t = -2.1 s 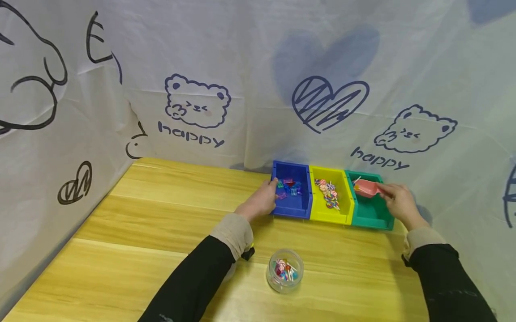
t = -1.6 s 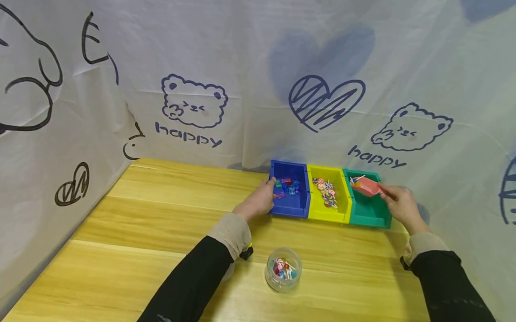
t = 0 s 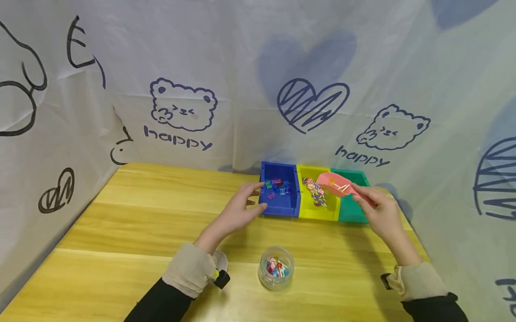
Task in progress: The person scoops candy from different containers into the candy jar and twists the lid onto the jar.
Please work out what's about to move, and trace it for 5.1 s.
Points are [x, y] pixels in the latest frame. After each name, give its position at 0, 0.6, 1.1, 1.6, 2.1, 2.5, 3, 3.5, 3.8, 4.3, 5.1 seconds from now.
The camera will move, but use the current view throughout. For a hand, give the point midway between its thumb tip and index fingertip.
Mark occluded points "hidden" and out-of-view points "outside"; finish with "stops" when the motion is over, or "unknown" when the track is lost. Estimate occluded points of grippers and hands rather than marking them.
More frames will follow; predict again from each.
pink plastic scoop: [339, 186] [330, 205] [321, 227] [310, 249] [304, 257] [304, 257] [301, 257] [300, 258] [301, 258] [304, 258] [323, 224]
bunch of translucent mini lollipops: [339, 186] [329, 205] [321, 227] [309, 249] [302, 257] [301, 258] [281, 263] [276, 266] [276, 266] [276, 266] hidden
left hand: [264, 192] [269, 221] [272, 246] [271, 256] [270, 259] [270, 260] [270, 259] [270, 260] [270, 259] [271, 260] [275, 224]
right hand: [347, 189] [340, 209] [333, 229] [322, 246] [315, 251] [314, 253] [312, 250] [311, 250] [310, 250] [315, 250] [330, 234]

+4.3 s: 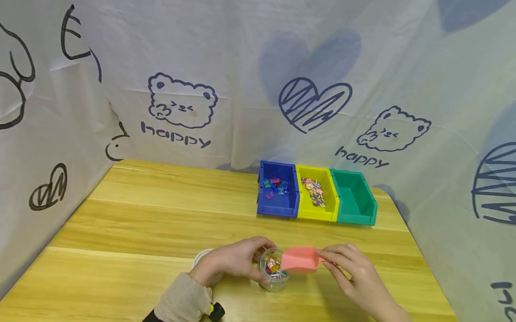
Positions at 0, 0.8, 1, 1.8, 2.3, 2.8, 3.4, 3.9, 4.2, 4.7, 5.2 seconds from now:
pink plastic scoop: [304, 259] [322, 225] [326, 216] [331, 208] [326, 203] [323, 202] [320, 203] [319, 203] [318, 201] stops
left hand: [270, 260] [275, 225] [273, 209] [265, 185] stops
right hand: [315, 252] [330, 236] [331, 230] [336, 212] [332, 200] [328, 197] [325, 200] [322, 199] stops

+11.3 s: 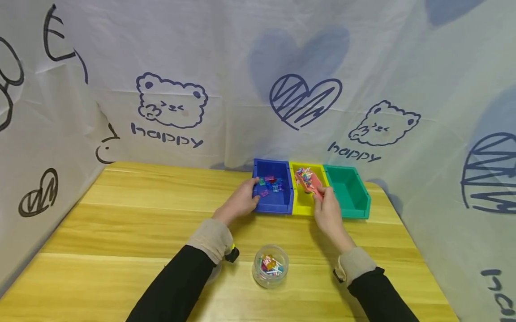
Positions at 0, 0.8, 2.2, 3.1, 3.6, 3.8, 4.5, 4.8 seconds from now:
pink plastic scoop: [311, 183] [305, 195] [300, 246] [294, 260] [292, 263] stops
bunch of swirl mini lollipops: [305, 177] [299, 188] [289, 239] [282, 256] [282, 262] [282, 262] [279, 263] [269, 261]
left hand: [258, 185] [256, 186] [267, 255] stops
right hand: [312, 189] [309, 203] [309, 252] [303, 263] [302, 264] [301, 263] [298, 259] [295, 258]

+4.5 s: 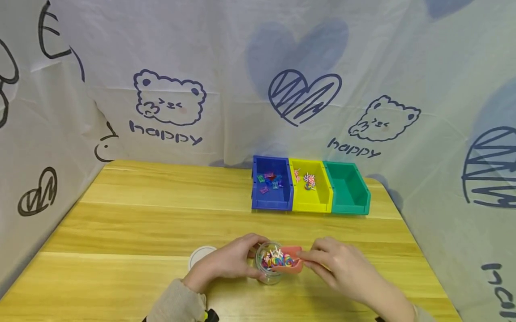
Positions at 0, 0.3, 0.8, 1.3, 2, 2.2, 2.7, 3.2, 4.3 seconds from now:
pink plastic scoop: [289, 259] [289, 259] [293, 257] [295, 239] [302, 192] [297, 187] [281, 193] [273, 195] [274, 187]
left hand: [267, 255] [266, 255] [266, 254] [266, 249] [257, 186] [255, 177] stops
right hand: [298, 256] [295, 255] [299, 253] [306, 239] [310, 202] [304, 193] [284, 189] [275, 190] [275, 187]

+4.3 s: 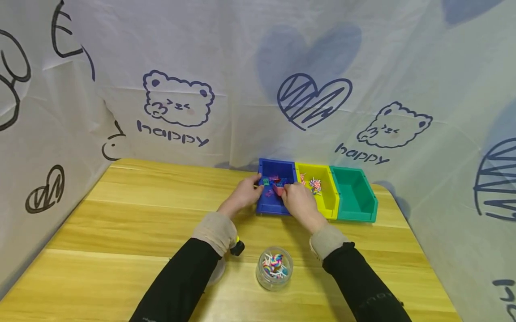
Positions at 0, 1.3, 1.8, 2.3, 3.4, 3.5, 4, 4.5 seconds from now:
pink plastic scoop: [280, 191] [278, 183] [276, 181] [277, 182] [274, 177] stops
right hand: [281, 191] [281, 185] [282, 181] [284, 181] [280, 172] [280, 172] [275, 169] [280, 171]

